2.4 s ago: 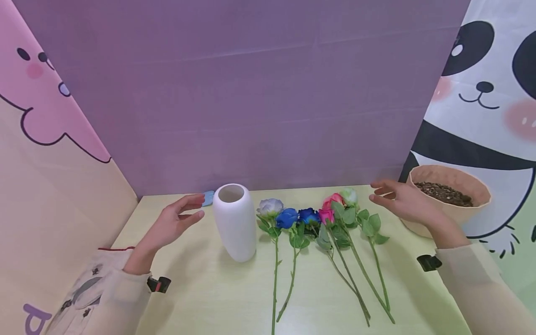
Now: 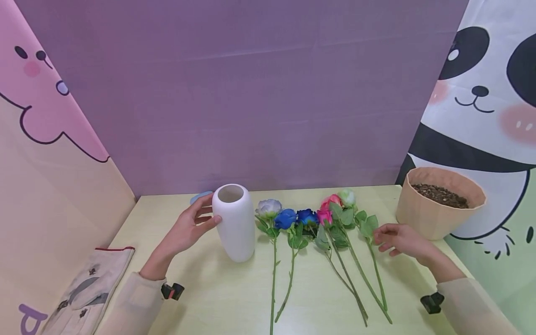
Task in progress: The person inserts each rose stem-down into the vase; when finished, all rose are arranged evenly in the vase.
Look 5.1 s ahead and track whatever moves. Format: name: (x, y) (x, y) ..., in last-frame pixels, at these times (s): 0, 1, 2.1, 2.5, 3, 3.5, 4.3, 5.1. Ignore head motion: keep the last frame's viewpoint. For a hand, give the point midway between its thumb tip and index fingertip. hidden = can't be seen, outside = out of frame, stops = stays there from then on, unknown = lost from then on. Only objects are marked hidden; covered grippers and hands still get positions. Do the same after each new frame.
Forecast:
pale green-white rose: (365, 233) (365, 233) (365, 233) (366, 231) (365, 232) (364, 230) (357, 221) (348, 208)
right hand: (380, 233) (380, 244) (377, 245) (379, 239) (375, 242) (370, 240) (365, 229) (355, 217)

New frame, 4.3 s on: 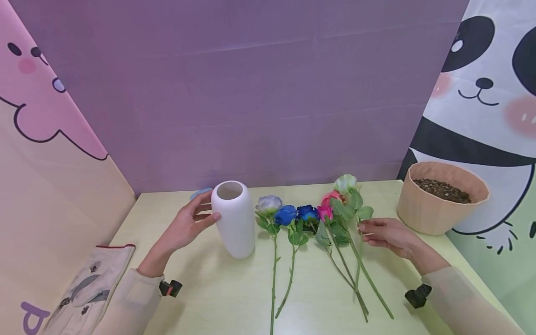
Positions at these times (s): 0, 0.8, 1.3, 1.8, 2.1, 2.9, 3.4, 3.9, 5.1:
pale green-white rose: (358, 218) (349, 205) (347, 196) (341, 188) (340, 183) (329, 171) (320, 163) (317, 156) (302, 146)
right hand: (366, 225) (356, 214) (351, 207) (344, 200) (340, 194) (330, 178) (320, 171) (316, 163) (303, 150)

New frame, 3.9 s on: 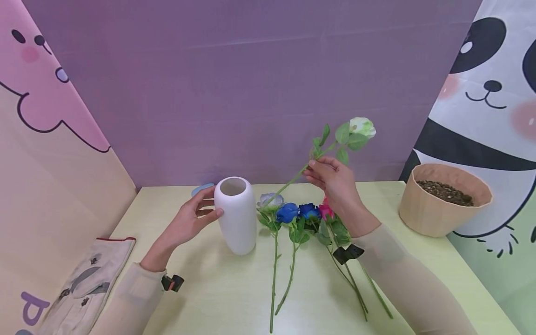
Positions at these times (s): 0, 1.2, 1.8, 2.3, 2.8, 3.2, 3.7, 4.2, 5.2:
pale green-white rose: (322, 155) (306, 145) (290, 150) (280, 156) (277, 154) (270, 155) (260, 159) (251, 162) (248, 165)
right hand: (320, 162) (308, 149) (289, 156) (278, 161) (275, 160) (272, 161) (262, 168) (255, 175) (254, 176)

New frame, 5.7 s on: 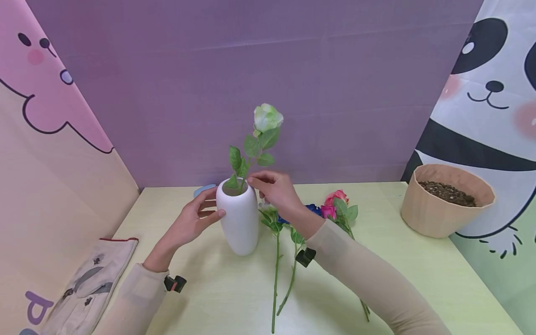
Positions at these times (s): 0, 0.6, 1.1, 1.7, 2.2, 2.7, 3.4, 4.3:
pale green-white rose: (249, 166) (248, 177) stops
right hand: (259, 178) (275, 180) (297, 183) (323, 193) (337, 201) (350, 212) (359, 227) (363, 241)

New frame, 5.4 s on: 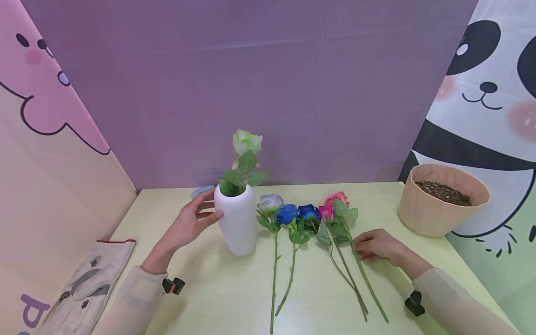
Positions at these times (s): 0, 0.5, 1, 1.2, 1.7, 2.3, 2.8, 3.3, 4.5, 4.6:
coral pink rose: (349, 234) (351, 233) (353, 223) (350, 219) (343, 206) (337, 190) (332, 182) (328, 176) (325, 163) (325, 162)
right hand: (360, 244) (359, 242) (361, 228) (358, 222) (350, 209) (342, 195) (339, 185) (335, 178) (330, 167) (329, 166)

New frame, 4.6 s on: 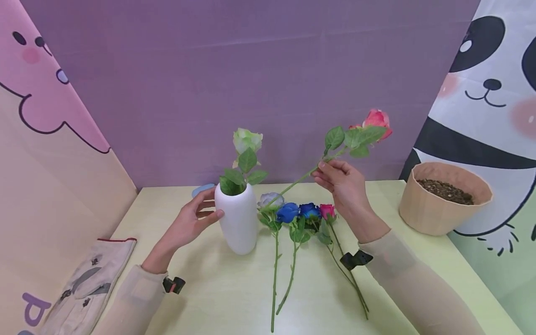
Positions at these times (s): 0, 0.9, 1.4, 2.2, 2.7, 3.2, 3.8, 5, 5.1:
coral pink rose: (326, 161) (317, 150) (316, 148) (289, 153) (272, 157) (262, 157) (262, 158) (253, 160) (253, 159)
right hand: (330, 164) (324, 152) (321, 149) (295, 154) (281, 159) (270, 164) (272, 162) (262, 167) (262, 168)

